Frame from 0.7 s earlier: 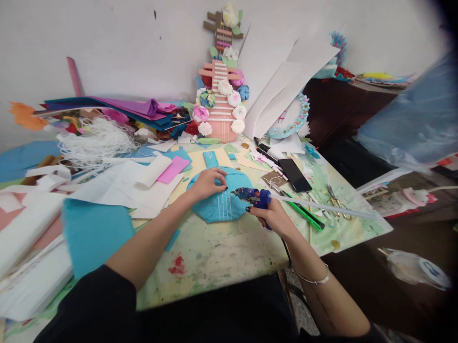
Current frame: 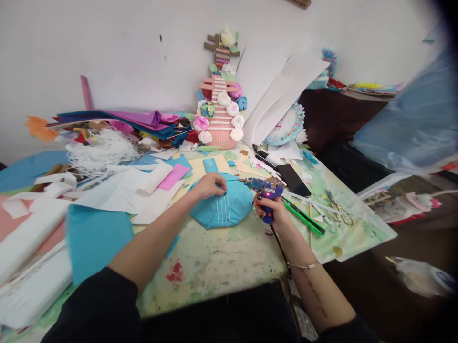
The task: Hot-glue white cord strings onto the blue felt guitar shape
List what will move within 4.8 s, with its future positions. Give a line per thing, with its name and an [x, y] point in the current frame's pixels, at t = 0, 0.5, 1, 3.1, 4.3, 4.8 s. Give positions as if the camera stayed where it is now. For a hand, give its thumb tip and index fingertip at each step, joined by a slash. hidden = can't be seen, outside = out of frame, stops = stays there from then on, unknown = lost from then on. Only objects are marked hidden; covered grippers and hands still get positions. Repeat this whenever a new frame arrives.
blue hot glue gun: [266, 192] [271, 195] [275, 197] [280, 197] stops
right hand: [258, 201]/[259, 202] [264, 201]/[261, 204] [269, 203]/[264, 206] [276, 200]/[271, 202] stops

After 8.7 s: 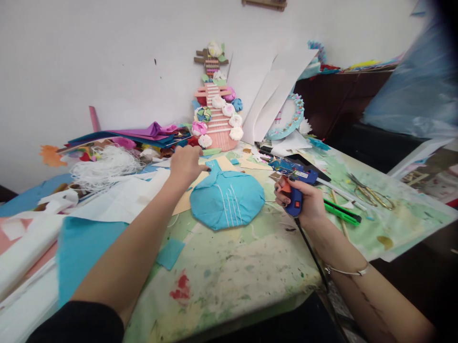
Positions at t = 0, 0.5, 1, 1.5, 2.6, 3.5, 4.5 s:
blue hot glue gun: [296, 177] [297, 177] [284, 181] [269, 194] [266, 194] [269, 197] [285, 183]
left hand: [213, 167]/[206, 159] [236, 188]/[230, 167] [235, 189]/[230, 171] [235, 189]/[229, 173] [235, 189]/[229, 173] [234, 189]/[229, 173] [214, 178]/[201, 179]
right hand: [289, 182]/[285, 187] [289, 182]/[286, 187] [276, 192]/[274, 196] [264, 205]/[267, 210] [264, 204]/[267, 211] [269, 210]/[272, 216] [282, 195]/[279, 201]

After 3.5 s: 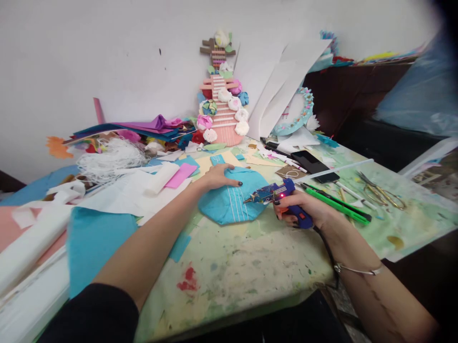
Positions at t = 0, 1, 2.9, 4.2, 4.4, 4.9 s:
blue felt guitar shape: [233, 195] [233, 194] hidden [260, 238] [262, 239] [262, 233]
blue hot glue gun: [278, 193] [295, 179] [299, 176] [320, 189] [323, 160] [259, 150]
left hand: [241, 184]/[235, 169] [220, 172]/[207, 173] unknown
right hand: [278, 206]/[280, 213] [292, 191]/[288, 198] [278, 186]/[285, 180] [298, 203]/[303, 199] [303, 177]/[305, 175] [257, 156]/[258, 153]

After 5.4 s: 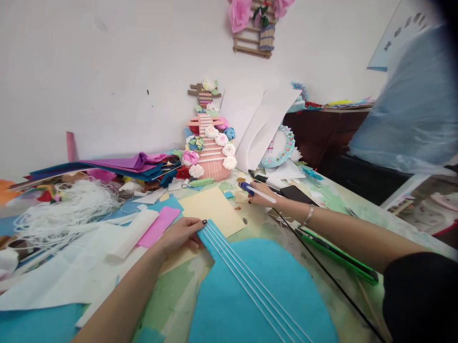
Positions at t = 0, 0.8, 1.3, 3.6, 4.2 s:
blue felt guitar shape: [258, 297] outside outside [264, 305] [280, 329]
blue hot glue gun: [247, 189] [305, 178] [266, 208] [371, 278] [267, 187]
loose white cord: hidden hidden hidden [281, 330] outside
left hand: [210, 221]/[206, 234] [209, 219]/[205, 221] [250, 228]/[243, 228] [205, 231]/[201, 223] [221, 224]/[212, 210]
right hand: [252, 199]/[249, 194] [288, 200]/[294, 196] [248, 242]/[251, 238] [323, 298]/[320, 275] [249, 204]/[253, 200]

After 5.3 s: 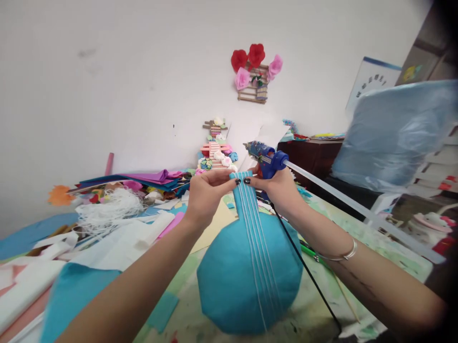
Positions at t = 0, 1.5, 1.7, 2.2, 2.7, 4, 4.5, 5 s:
blue felt guitar shape: [250, 267] [238, 219] [236, 217] [239, 219] [238, 218] [238, 226] [258, 231] [259, 228]
blue hot glue gun: [268, 158] [307, 240] [301, 238] [298, 240] [297, 243] [322, 261] [325, 242] [327, 228]
loose white cord: [255, 267] [226, 255] [225, 256] [227, 256] [226, 255] [232, 275] [238, 291] [241, 287]
left hand: [242, 180]/[235, 174] [232, 209]/[233, 193] [229, 207]/[229, 189] [230, 209]/[237, 197] [229, 207]/[235, 197] [244, 219]/[253, 208] [255, 232]/[266, 222] [251, 227]/[262, 217]
right hand: [244, 179]/[254, 172] [279, 254]/[278, 237] [273, 251]/[267, 234] [269, 249]/[271, 246] [266, 251]/[263, 243] [287, 265]/[287, 257] unknown

